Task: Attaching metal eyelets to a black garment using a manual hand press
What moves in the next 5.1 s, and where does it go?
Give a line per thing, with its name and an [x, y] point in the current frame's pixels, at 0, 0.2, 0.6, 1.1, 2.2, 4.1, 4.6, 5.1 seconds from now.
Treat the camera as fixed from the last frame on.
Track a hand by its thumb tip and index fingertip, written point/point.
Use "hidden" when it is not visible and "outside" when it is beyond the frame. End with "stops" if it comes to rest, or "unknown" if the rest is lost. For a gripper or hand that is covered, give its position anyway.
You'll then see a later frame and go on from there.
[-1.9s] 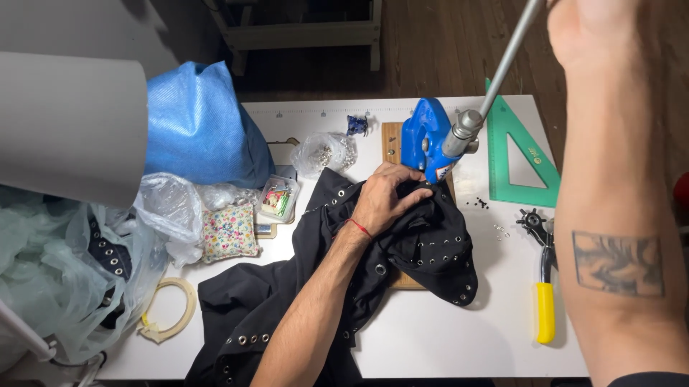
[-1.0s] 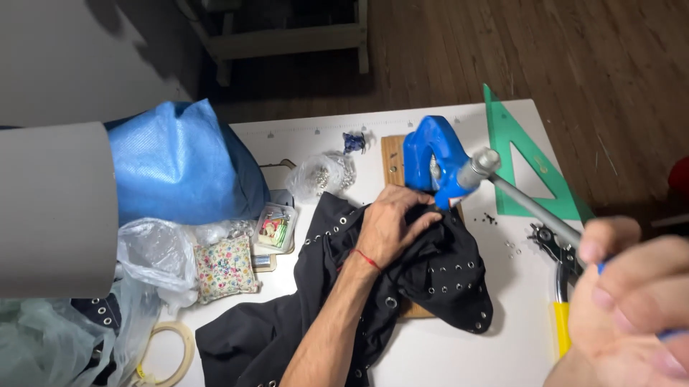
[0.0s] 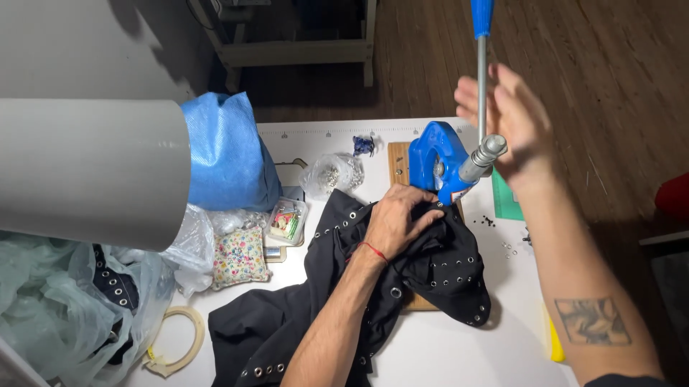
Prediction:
black garment with eyelets: [355, 290] [354, 291] [354, 291] [355, 298] [363, 310] hidden hidden [329, 345]
left hand: [441, 214]/[433, 201] [439, 214]/[435, 201] [439, 213]/[437, 199] [443, 219]/[431, 173] [395, 363]/[387, 377] unknown
right hand: [497, 89]/[489, 68] [468, 190]/[462, 183] [449, 202]/[448, 192] [455, 202]/[453, 193] [490, 357]/[487, 363] [387, 235]/[376, 228] [334, 177]/[332, 180] [346, 171]/[336, 173]

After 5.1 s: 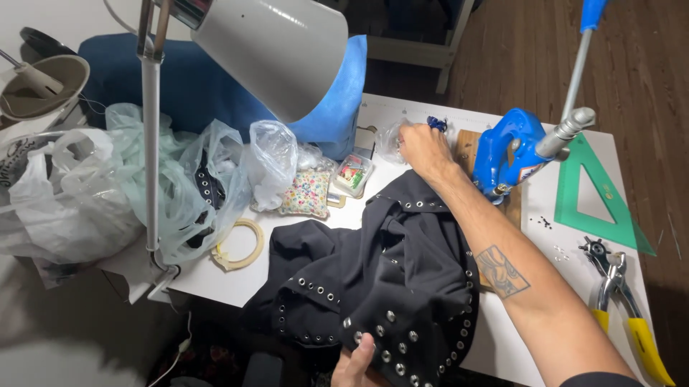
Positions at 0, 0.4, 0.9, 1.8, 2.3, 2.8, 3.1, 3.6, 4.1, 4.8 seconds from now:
black garment with eyelets: [371, 279] [371, 283] [368, 293] [373, 301] [375, 300] [375, 299] [378, 300] [378, 308] [375, 311] [391, 291]
small silver eyelet: hidden hidden [425, 345] [408, 374] [408, 375] [416, 373] [418, 366] hidden hidden hidden
left hand: [376, 338]/[372, 301] [356, 310]/[387, 295] [366, 348]/[388, 338] outside/[396, 367] [378, 385]/[391, 375] outside/[398, 369] outside/[403, 375] outside/[413, 369] outside [481, 334]/[492, 281]
right hand: [417, 143]/[406, 145] [426, 139]/[416, 137] [429, 349]/[427, 338] [412, 377]/[409, 374] [412, 374]/[415, 374] [418, 379]/[424, 375] [420, 371]/[426, 368] outside/[415, 349] [439, 362]/[445, 352] [484, 306]/[477, 302]

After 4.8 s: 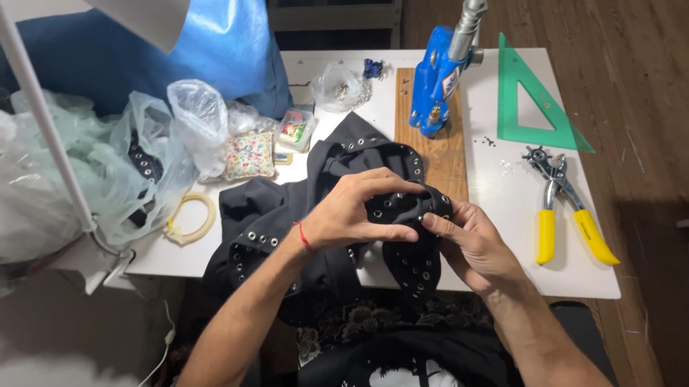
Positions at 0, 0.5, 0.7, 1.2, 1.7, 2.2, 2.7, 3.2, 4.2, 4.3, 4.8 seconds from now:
black garment with eyelets: [328, 220] [356, 200] [365, 190] [376, 180] [376, 175] [378, 171] [371, 179] [371, 178] [363, 186] stops
left hand: [416, 240]/[422, 190] [435, 153]/[435, 127] [418, 122]/[424, 102] [404, 109]/[413, 90] [409, 96]/[411, 99] [437, 124]/[435, 113] [436, 111]/[426, 103] [435, 114]/[428, 104] stops
right hand: [420, 218]/[415, 216] [447, 154]/[447, 160] [447, 121]/[448, 126] [438, 111]/[438, 106] [447, 124]/[448, 108] [451, 123]/[437, 106] [495, 118]/[492, 109] [503, 201]/[502, 181] [484, 150]/[478, 151] [459, 107]/[461, 104] [442, 105]/[453, 105]

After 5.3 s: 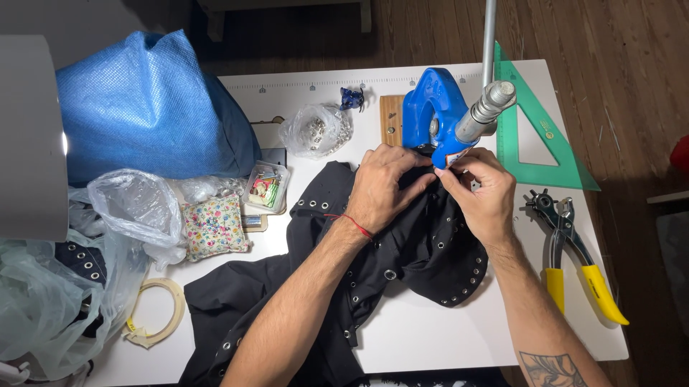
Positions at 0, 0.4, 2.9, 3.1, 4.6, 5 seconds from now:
black garment with eyelets: [353, 267] [355, 265] [342, 270] [343, 273] [348, 277] [354, 288]
metal press lever with blue grip: [491, 19] [491, 19] hidden [488, 6] [501, 48] [501, 48]
left hand: [433, 177]/[430, 164] [432, 178]/[427, 167] [437, 177]/[430, 164] [437, 175]/[429, 162] [418, 224]/[404, 205] [358, 331]/[356, 319]

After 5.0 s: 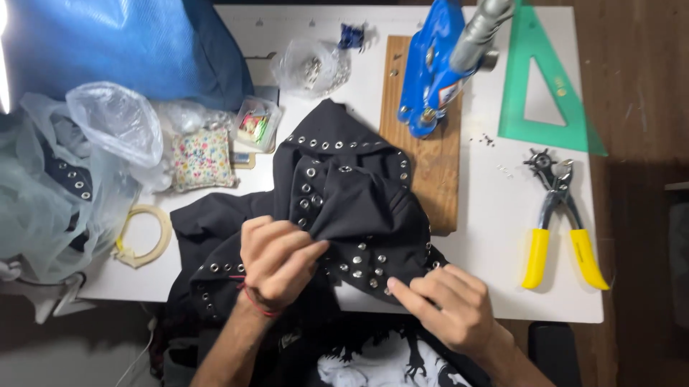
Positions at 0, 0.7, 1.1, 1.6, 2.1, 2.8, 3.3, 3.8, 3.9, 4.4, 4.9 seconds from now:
black garment with eyelets: [323, 215] [312, 243] [312, 246] [312, 243] [304, 243] [280, 252] [288, 248] [290, 250] [291, 249] [292, 251] [282, 257]
small silver eyelet: hidden hidden hidden hidden hidden hidden [305, 96] [338, 295] [338, 299] [336, 297] hidden
left hand: [319, 252]/[322, 245] [260, 329]/[343, 297] [314, 306]/[369, 273] [297, 326]/[300, 291] [279, 309]/[303, 291] [268, 306]/[305, 274] [268, 293]/[305, 264] [282, 301]/[316, 270] [285, 301]/[317, 271] [288, 305]/[321, 275] [298, 331]/[330, 290]
right hand: [410, 287]/[393, 281] [383, 374]/[360, 344] [389, 385]/[367, 374] [511, 196]/[511, 178] [333, 83]/[314, 82] [319, 69]/[315, 70] [318, 106]/[307, 100] [345, 312]/[340, 302] [343, 316]/[340, 307] [339, 306]/[337, 301] [331, 358]/[347, 279]

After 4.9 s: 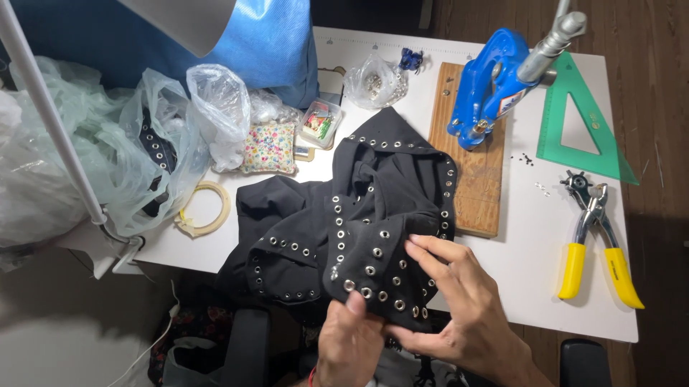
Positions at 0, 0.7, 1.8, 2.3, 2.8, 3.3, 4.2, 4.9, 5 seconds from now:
black garment with eyelets: [350, 226] [391, 214] [386, 202] [386, 201] [382, 206] [383, 206] [388, 202] stops
left hand: [359, 293]/[387, 263] [487, 197]/[493, 142] [465, 148]/[461, 134] [478, 128]/[472, 116] [486, 126]/[477, 118] [486, 129]/[476, 115] [450, 127]/[458, 105] [473, 141]/[480, 111] [475, 141]/[478, 116]
right hand: [386, 323]/[412, 246] [493, 164]/[472, 170] [489, 120]/[489, 114] [489, 102]/[487, 98] [495, 110]/[490, 103] [497, 115]/[492, 108] [498, 136]/[503, 116] [544, 200]/[549, 181] [536, 214]/[545, 190]

